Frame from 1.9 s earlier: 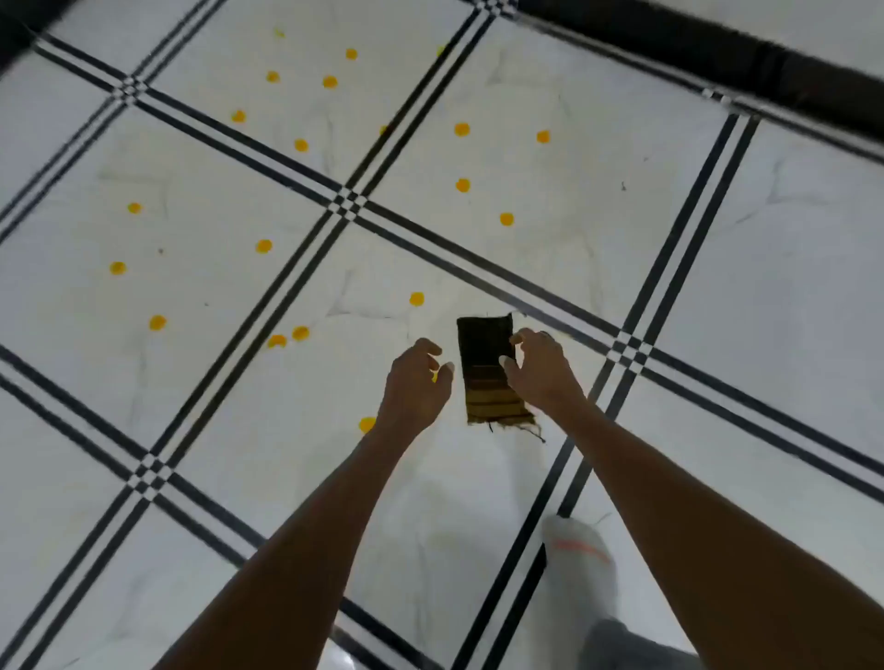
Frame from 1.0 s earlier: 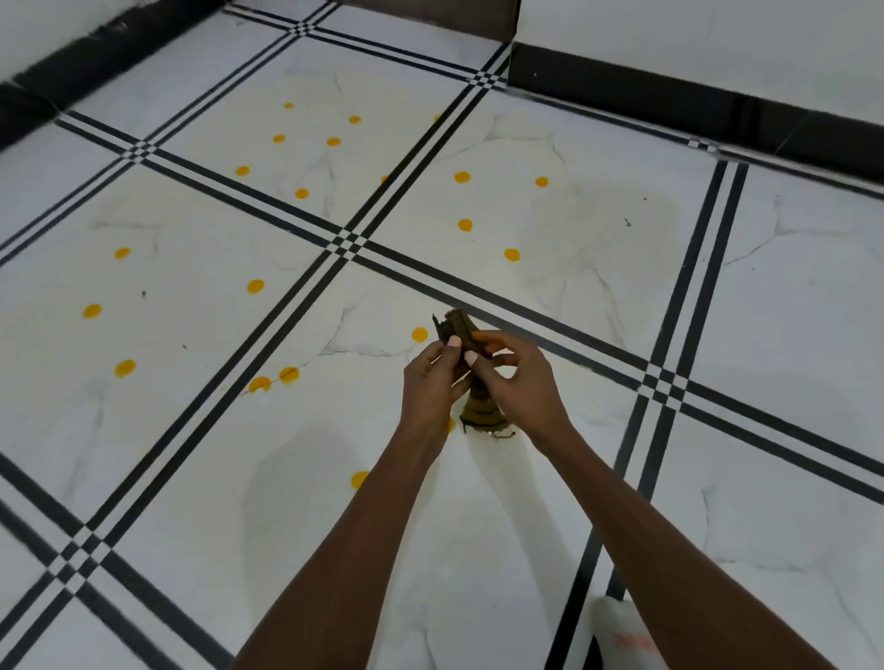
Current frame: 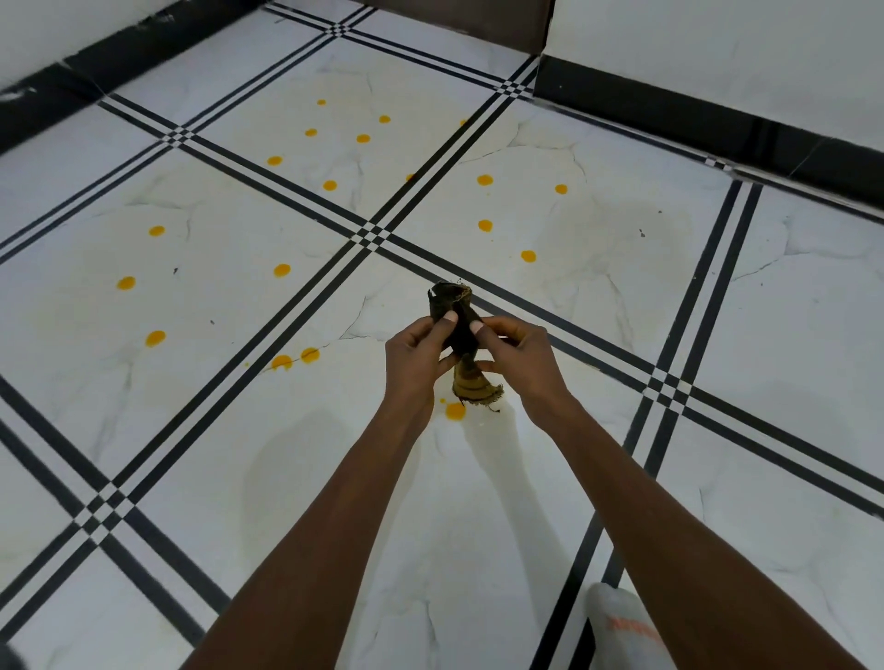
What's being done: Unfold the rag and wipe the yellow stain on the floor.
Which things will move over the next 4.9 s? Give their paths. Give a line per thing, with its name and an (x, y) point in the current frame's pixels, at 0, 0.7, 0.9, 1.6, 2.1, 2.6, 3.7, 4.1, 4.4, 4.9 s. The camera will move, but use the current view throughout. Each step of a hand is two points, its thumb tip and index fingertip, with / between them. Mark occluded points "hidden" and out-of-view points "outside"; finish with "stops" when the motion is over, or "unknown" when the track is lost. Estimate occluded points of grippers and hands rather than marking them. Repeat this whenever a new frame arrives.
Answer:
dark green and yellow plaid rag: (463, 343) (503, 320) (526, 318) (471, 416) (425, 462) (454, 399) (311, 310) (298, 321) (314, 352) (384, 308)
left hand: (450, 319)/(458, 313) (424, 312)/(426, 304) (410, 325)/(415, 318) (300, 443)/(296, 424) (284, 460)/(276, 426) (259, 438)/(246, 411) (240, 421)/(218, 394) (235, 421)/(207, 400) (235, 421)/(208, 399) (250, 414)/(213, 396)
right hand: (477, 326)/(470, 327) (560, 252)/(543, 258) (529, 259)/(514, 264) (448, 417)/(453, 373) (395, 469)/(388, 419) (426, 402)/(422, 361) (277, 316)/(279, 288) (264, 333)/(263, 305) (280, 373)/(273, 335) (352, 318)/(353, 287)

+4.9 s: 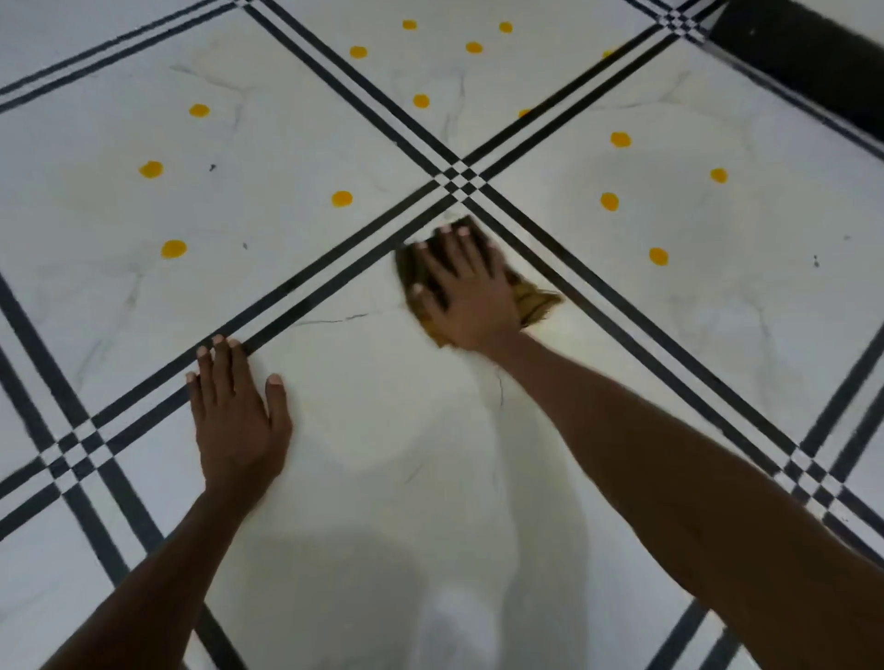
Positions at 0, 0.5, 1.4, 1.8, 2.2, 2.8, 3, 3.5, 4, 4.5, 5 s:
dark green and yellow plaid rag: (463, 283) (521, 336) (567, 376) (679, 288) (614, 363) (672, 237) (655, 221) (642, 200) (619, 136) (663, 144) (683, 143)
left hand: (269, 380)/(228, 345) (447, 333)/(432, 307) (574, 301)/(583, 264) (593, 283)/(616, 274) (528, 324)/(534, 312) (546, 257)/(546, 219) (547, 255)/(545, 218) (547, 200)/(537, 168) (542, 199)/(535, 158) stops
right hand: (419, 286)/(427, 244) (480, 327)/(498, 286) (599, 372)/(608, 354) (694, 332)/(686, 292) (589, 352)/(598, 319) (647, 225)/(661, 198) (628, 210)/(640, 182) (615, 191)/(623, 163) (593, 125)/(599, 104) (639, 132)/(646, 117) (646, 127)/(658, 116)

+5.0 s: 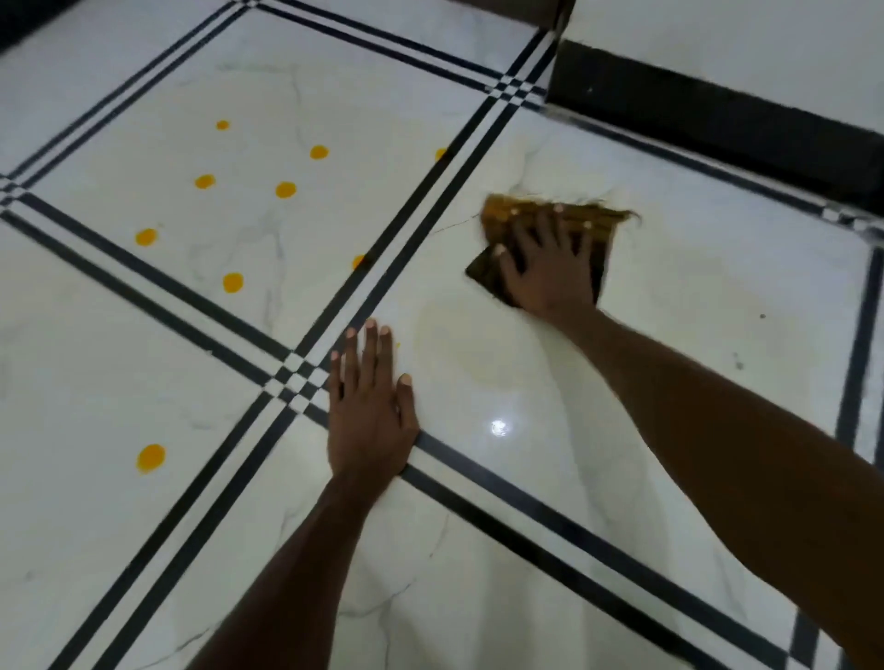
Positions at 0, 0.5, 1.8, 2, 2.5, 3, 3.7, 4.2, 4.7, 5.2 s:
dark green and yellow plaid rag: (547, 253) (508, 265) (450, 417) (496, 391) (483, 225) (393, 247) (461, 209) (487, 290) (455, 392) (462, 319)
left hand: (400, 378)/(380, 330) (396, 377)/(376, 331) (359, 407)/(346, 363) (368, 392)/(344, 354) (364, 357)/(333, 317) (365, 357)/(333, 318) (363, 352)/(330, 313) (363, 357)/(332, 317) (420, 380)/(395, 374) (471, 244)/(463, 220)
right hand: (498, 251)/(512, 222) (461, 263)/(474, 231) (404, 455)/(385, 402) (468, 403)/(453, 354) (455, 222)/(465, 190) (361, 265)/(350, 235) (426, 214)/(425, 177) (449, 292)/(455, 255) (468, 349)/(449, 328) (533, 325)/(469, 350)

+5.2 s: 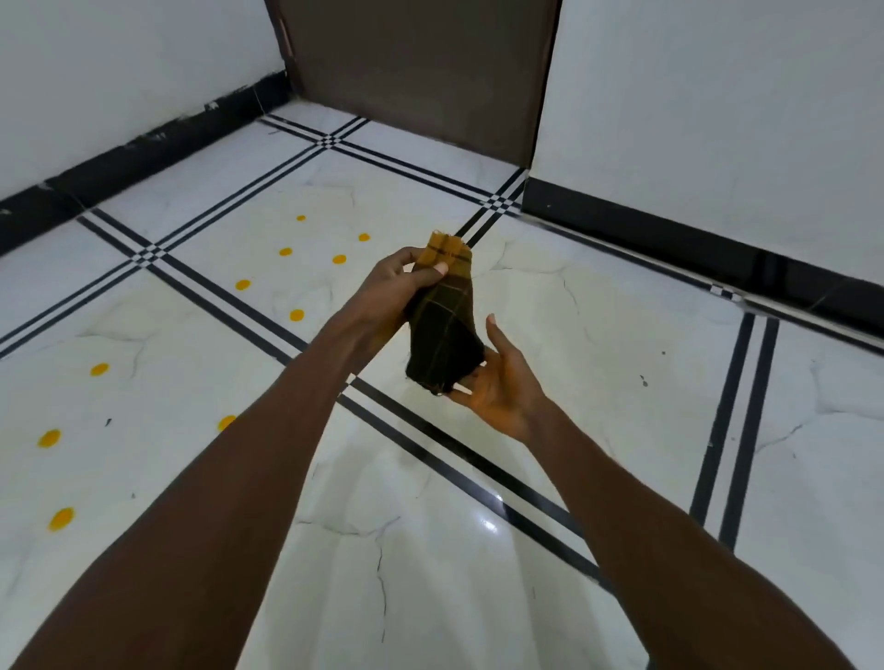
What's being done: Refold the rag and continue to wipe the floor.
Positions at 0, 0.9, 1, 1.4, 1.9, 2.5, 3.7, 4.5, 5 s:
dark green and yellow plaid rag: (443, 315) (465, 368) (463, 372) (435, 373) (421, 333) (441, 361) (438, 367) (416, 368) (232, 318)
left hand: (446, 269)/(445, 262) (456, 342)/(450, 351) (449, 344)/(450, 350) (417, 286)/(411, 289) (400, 230)/(400, 234) (378, 334)/(402, 369) (418, 372)/(412, 333) (359, 297)/(380, 323) (91, 247)/(142, 268)
right hand: (484, 323)/(450, 343) (467, 347)/(466, 325) (469, 350)/(474, 329) (501, 400)/(515, 370) (432, 336)/(430, 336) (445, 310)/(434, 309) (474, 347)/(469, 324) (448, 304)/(436, 340) (310, 263)/(281, 265)

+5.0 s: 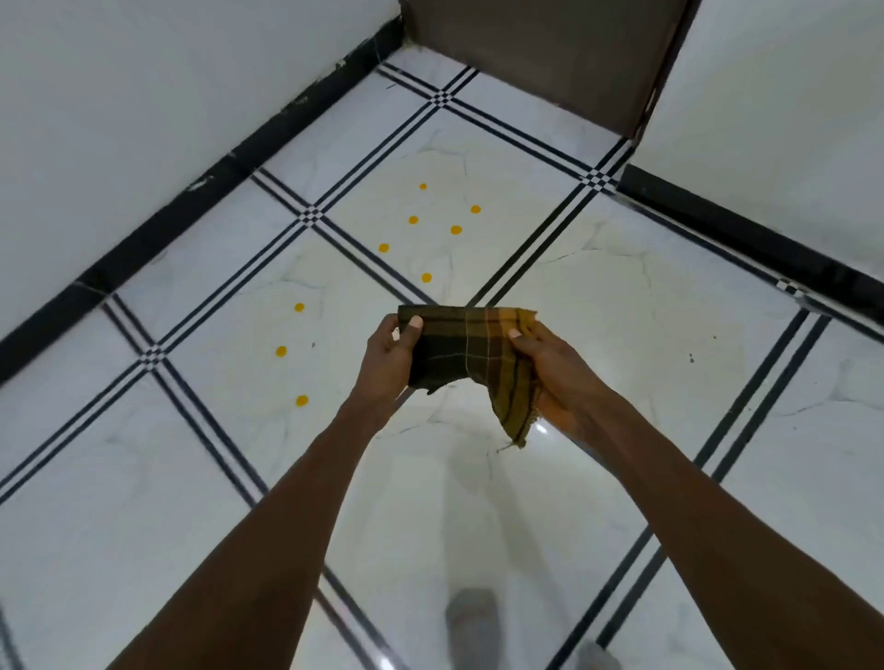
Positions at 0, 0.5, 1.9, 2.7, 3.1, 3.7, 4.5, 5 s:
dark green and yellow plaid rag: (474, 355) (275, 406) (301, 417) (297, 351) (333, 310) (287, 346) (384, 370) (366, 333)
left hand: (418, 321)/(427, 322) (201, 340)/(224, 351) (255, 341)/(258, 336) (248, 326)/(249, 309) (249, 325)/(249, 306) (246, 325)/(249, 307) (275, 314)/(276, 293) (278, 313)/(278, 292)
right hand: (511, 334)/(493, 329) (302, 366)/(298, 351) (301, 393)/(315, 385) (278, 339)/(302, 318) (313, 293)/(331, 277) (265, 336)/(285, 315) (373, 347)/(398, 332) (349, 319)/(361, 298)

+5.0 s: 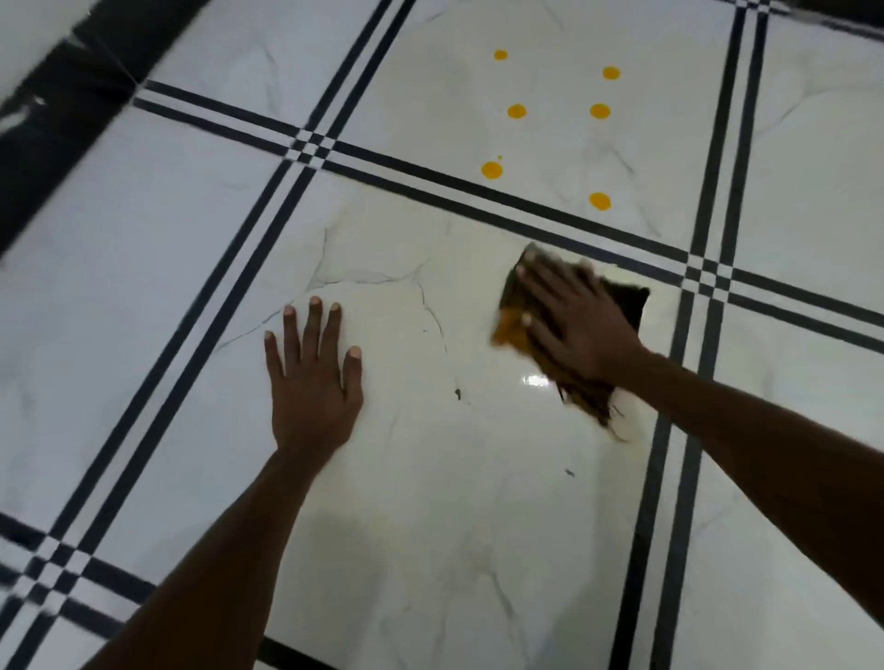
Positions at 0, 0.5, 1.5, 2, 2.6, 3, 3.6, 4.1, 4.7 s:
dark green and yellow plaid rag: (573, 329) (511, 341) (476, 394) (498, 352) (530, 315) (549, 292) (582, 212) (577, 194) (600, 61)
left hand: (349, 352)/(327, 308) (333, 347)/(320, 308) (428, 338)/(401, 320) (503, 291)/(509, 259) (435, 336)/(439, 323) (439, 263)/(434, 245) (447, 234)/(431, 213) (437, 144)/(423, 131) (433, 140)/(421, 109)
right hand: (526, 314)/(522, 265) (466, 347)/(450, 295) (461, 367)/(458, 335) (527, 331)/(526, 309) (561, 348)/(566, 345) (513, 281)/(519, 244) (551, 203)/(562, 166) (544, 190)/(557, 149) (569, 43)/(583, 25)

